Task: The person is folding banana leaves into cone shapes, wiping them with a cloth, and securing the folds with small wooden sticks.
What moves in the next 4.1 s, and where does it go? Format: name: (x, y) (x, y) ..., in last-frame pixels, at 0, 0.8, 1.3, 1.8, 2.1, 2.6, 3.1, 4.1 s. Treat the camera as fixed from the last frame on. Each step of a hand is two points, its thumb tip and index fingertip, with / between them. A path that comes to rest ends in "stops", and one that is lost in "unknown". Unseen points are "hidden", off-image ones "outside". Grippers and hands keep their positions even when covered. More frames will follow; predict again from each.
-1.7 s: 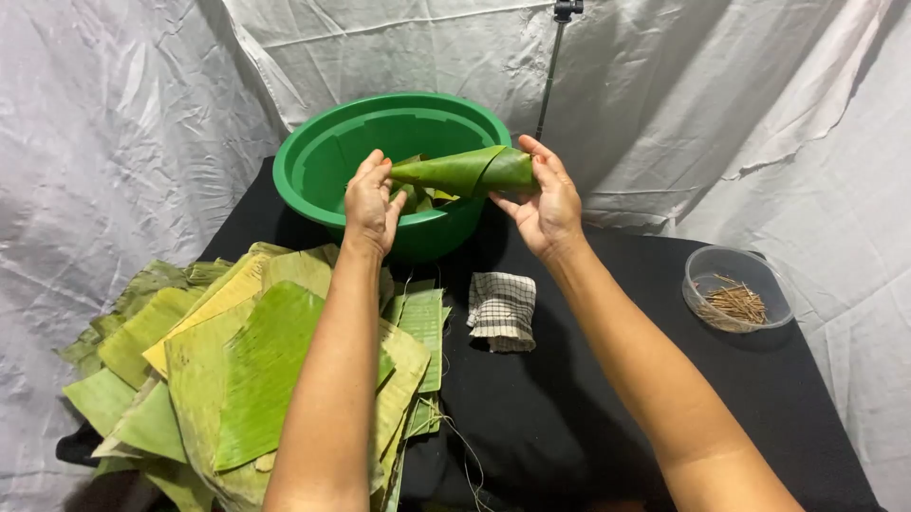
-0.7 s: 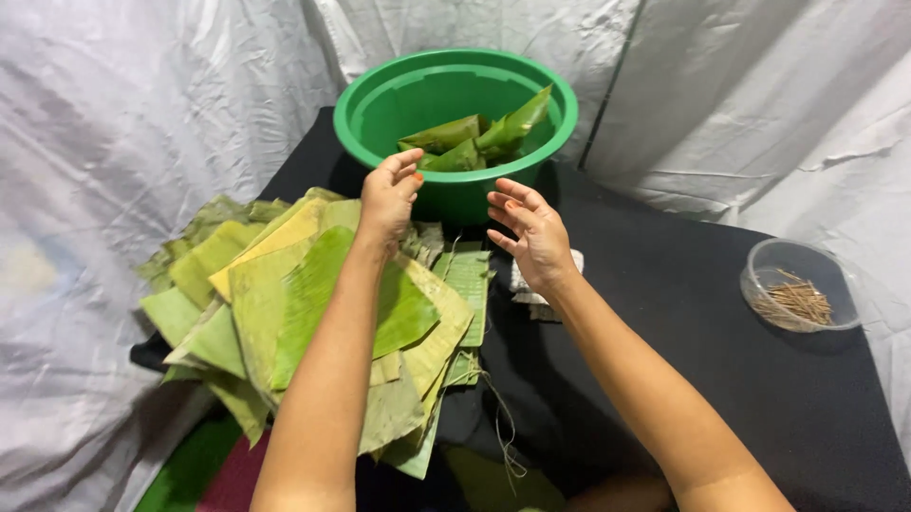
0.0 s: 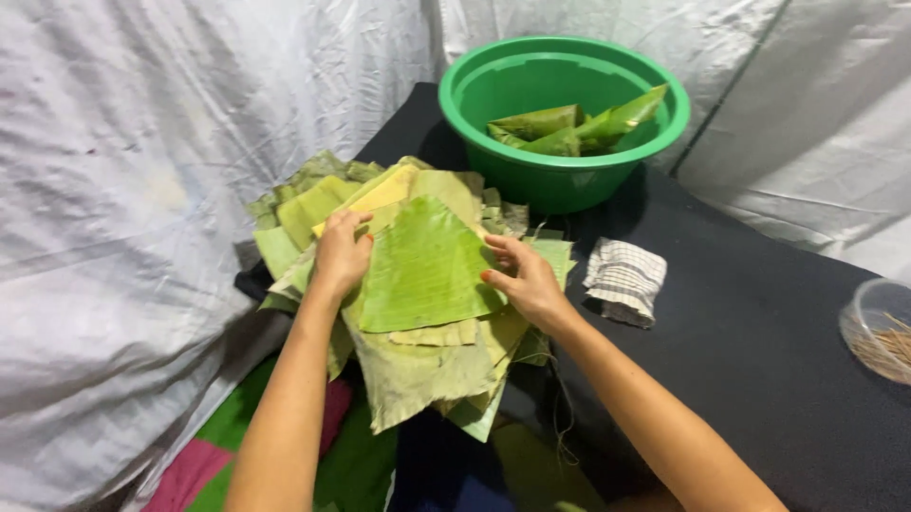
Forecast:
rolled green banana leaf cone: (619, 121) (619, 121) (619, 121) (619, 121) (619, 121) (610, 117) (585, 98) (582, 132)
bright green triangular leaf piece: (426, 273) (426, 273) (419, 277) (449, 273) (452, 243) stops
left hand: (372, 239)/(373, 217) (387, 262)/(375, 236) (392, 263)/(378, 242) (455, 229)/(457, 197) (514, 165)/(523, 145) (568, 126)/(567, 136) (535, 136)/(554, 92) (550, 125)/(558, 122)
right hand: (479, 278)/(484, 236) (470, 290)/(478, 247) (470, 292)/(478, 250) (494, 261)/(498, 224) (566, 176)/(575, 146) (613, 102)/(667, 68) (609, 102)/(609, 78) (609, 126)/(598, 111)

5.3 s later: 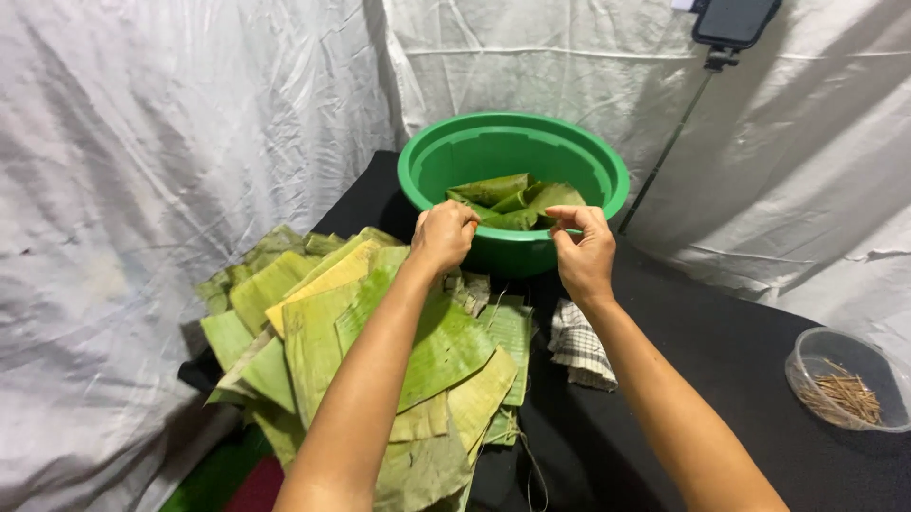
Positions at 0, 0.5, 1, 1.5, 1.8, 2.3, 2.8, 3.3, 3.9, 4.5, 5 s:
bright green triangular leaf piece: (419, 341) (401, 347) (410, 346) (435, 309) (431, 317) (429, 298) (440, 276) (463, 291) stops
long wrinkled pale green banana leaf: (325, 373) (325, 373) (325, 373) (373, 405) (377, 408) (380, 373) (316, 319) (284, 221) (427, 359) (439, 350) (507, 350)
small yellowish leaf piece: (419, 420) (419, 420) (419, 420) (419, 420) (419, 420) (365, 272) (373, 253) hidden hidden hidden hidden
left hand: (471, 224)/(479, 222) (362, 291)/(371, 270) (356, 345)/(332, 308) (362, 325)/(352, 305) (347, 321)/(352, 294) (321, 316)/(323, 315) (214, 294)/(213, 272) (141, 256)/(124, 234) (327, 314)/(317, 293) (338, 318)/(323, 304) (386, 309)/(384, 287)
right hand: (553, 232)/(547, 211) (464, 335)/(468, 305) (476, 336)/(474, 301) (504, 308)/(505, 288) (490, 332)/(502, 291) (448, 357)/(416, 340) (485, 327)/(443, 319) (471, 301)/(449, 309) (507, 358)/(514, 330) (518, 336)/(522, 326) (580, 345)/(586, 331)

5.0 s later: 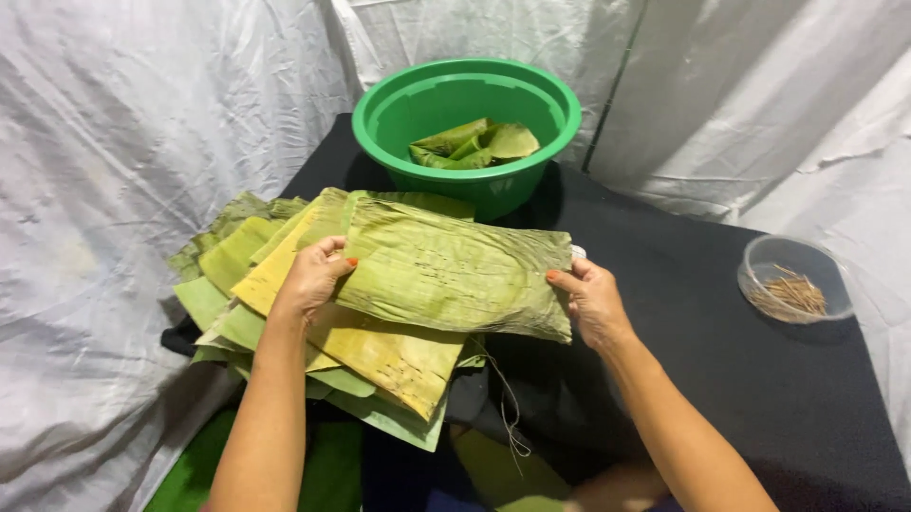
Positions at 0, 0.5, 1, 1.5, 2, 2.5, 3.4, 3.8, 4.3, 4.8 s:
long wrinkled pale green banana leaf: (454, 273) (630, 282) (699, 336) (703, 325) stops
white checkered cloth: (578, 255) (578, 255) (578, 255) (578, 255) (547, 244) (696, 335) (698, 330) (722, 326) (631, 316) (587, 278)
left hand: (355, 263)/(351, 243) (514, 265)/(509, 216) (559, 319)/(575, 300) (574, 328)/(587, 308) (582, 329)/(581, 333) (558, 328)/(571, 306) (554, 329)/(569, 306) (553, 328)/(567, 305) (638, 334)/(631, 300) (594, 294)/(606, 267)
right hand: (544, 274)/(549, 262) (705, 295)/(713, 285) (794, 340)/(822, 310) (740, 276)/(738, 267) (553, 250)/(548, 234) (705, 375)/(679, 330) (712, 366)/(682, 326) (731, 360)/(709, 323) (677, 338)/(692, 313) (672, 340)/(690, 315)

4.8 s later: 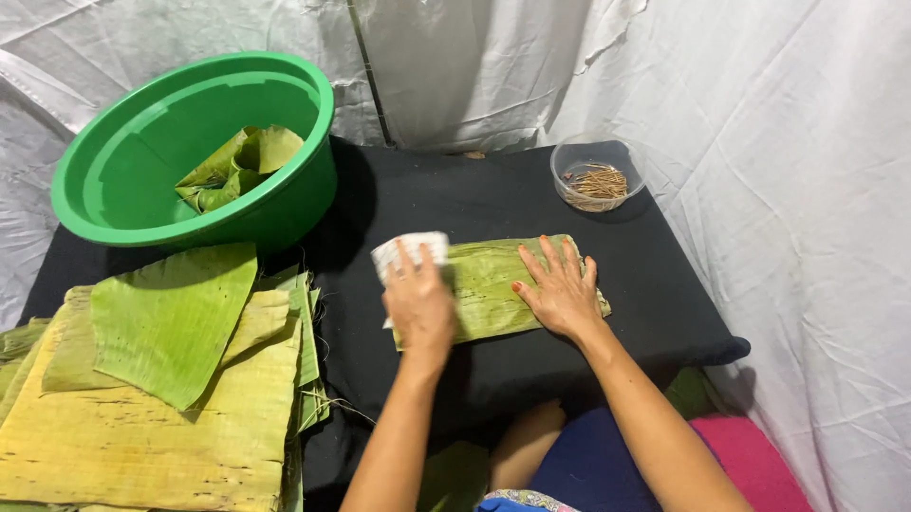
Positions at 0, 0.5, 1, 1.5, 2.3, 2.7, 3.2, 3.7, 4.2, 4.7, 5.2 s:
long wrinkled pale green banana leaf: (491, 290) (491, 290) (491, 290) (491, 290) (500, 265) (507, 302) stops
white checkered cloth: (408, 267) (395, 274) (399, 282) (390, 284) (312, 228) (472, 288) (464, 288) (463, 280) (457, 270) (438, 284) (445, 274)
left hand: (427, 277)/(426, 246) (408, 283)/(407, 255) (421, 299)/(410, 267) (406, 301)/(402, 268) (340, 250)/(305, 205) (480, 305)/(485, 275) (475, 309)/(477, 276) (479, 297)/(479, 265) (467, 290)/(469, 257) (400, 307)/(396, 286) (410, 330)/(406, 325)
right hand: (516, 283)/(525, 252) (515, 281)/(525, 250) (518, 283)/(526, 251) (517, 282)/(525, 251) (544, 260)/(536, 259) (563, 335)/(549, 329) (565, 327)/(534, 314) (560, 328)/(530, 315) (560, 328)/(529, 314) (554, 340)/(527, 318) (452, 304)/(429, 277)

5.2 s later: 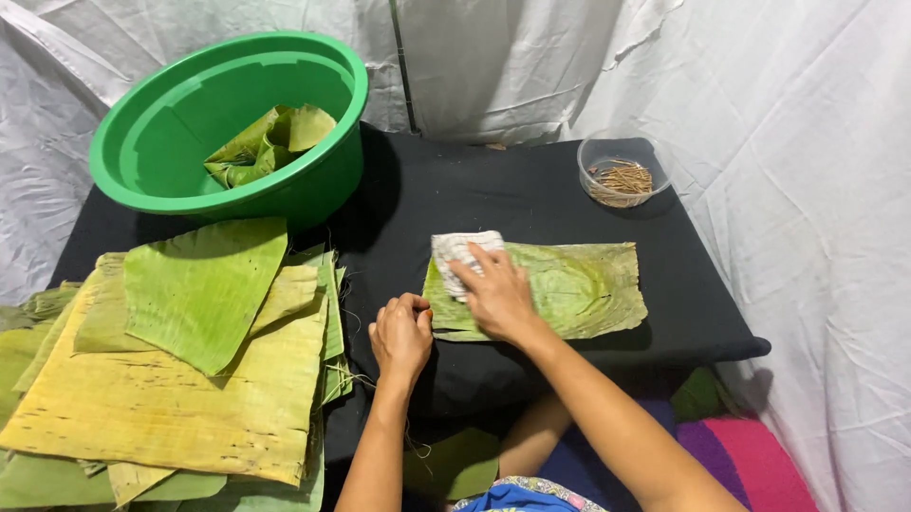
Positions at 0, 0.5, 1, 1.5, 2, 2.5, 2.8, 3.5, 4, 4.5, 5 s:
long wrinkled pale green banana leaf: (538, 290) (538, 290) (538, 290) (502, 296) (501, 220) (495, 271) (500, 270) (498, 269) (490, 272) (483, 271) (503, 284)
white checkered cloth: (467, 262) (548, 268) (655, 267) (682, 266) stops
left hand: (428, 316)/(424, 311) (426, 315)/(425, 311) (419, 316)/(421, 310) (408, 283)/(391, 237) (382, 223)/(394, 231) (444, 279)/(441, 259) (500, 279)/(485, 251) (504, 269)/(491, 237) (472, 238)/(477, 230) (493, 227)/(495, 228) (470, 241)/(475, 233)
right hand: (471, 293)/(449, 265) (567, 301)/(533, 274) (667, 290)/(634, 265) (581, 260)/(576, 233) (613, 205)/(603, 211) (570, 260)/(559, 243) (513, 277)/(511, 245) (553, 237)/(551, 231) (553, 278)/(543, 276) (551, 257)/(550, 242) (545, 240)/(557, 222)

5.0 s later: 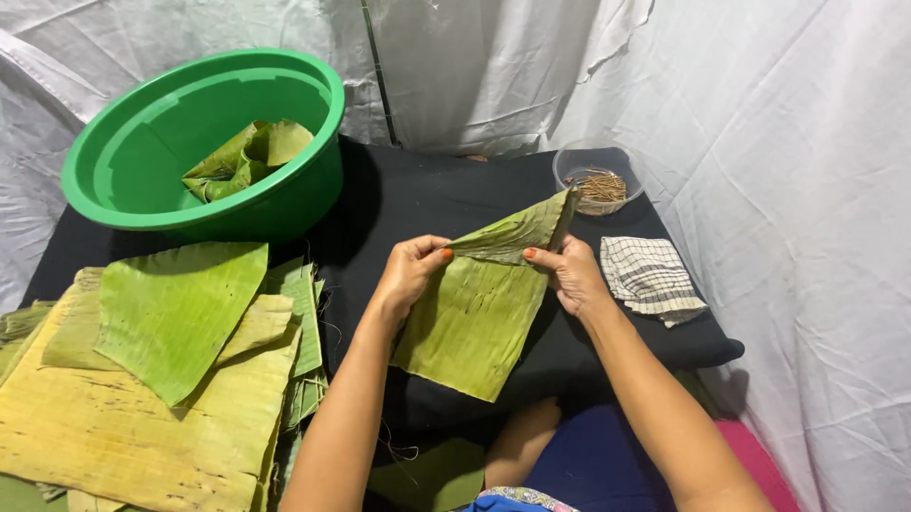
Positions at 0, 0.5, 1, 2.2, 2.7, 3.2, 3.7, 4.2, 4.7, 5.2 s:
long wrinkled pale green banana leaf: (481, 299) (480, 302) (484, 317) (490, 316) (488, 300) (487, 284) (491, 288) (486, 285) (494, 298) (498, 300)
left hand: (448, 255)/(454, 247) (440, 266)/(447, 255) (440, 268)/(446, 257) (444, 271)/(442, 253) (438, 275)/(439, 260) (428, 265)/(433, 247) (448, 278)/(451, 266) (452, 289)/(451, 277) (456, 283)/(462, 276) (468, 301)/(474, 292)
right hand: (524, 253)/(536, 235) (511, 263)/(519, 250) (517, 281)/(517, 270) (522, 282)/(518, 270) (521, 291)/(514, 268) (553, 251)/(535, 243) (533, 271)/(532, 258) (531, 266)/(534, 259) (529, 274)/(531, 263) (519, 271)/(528, 264)

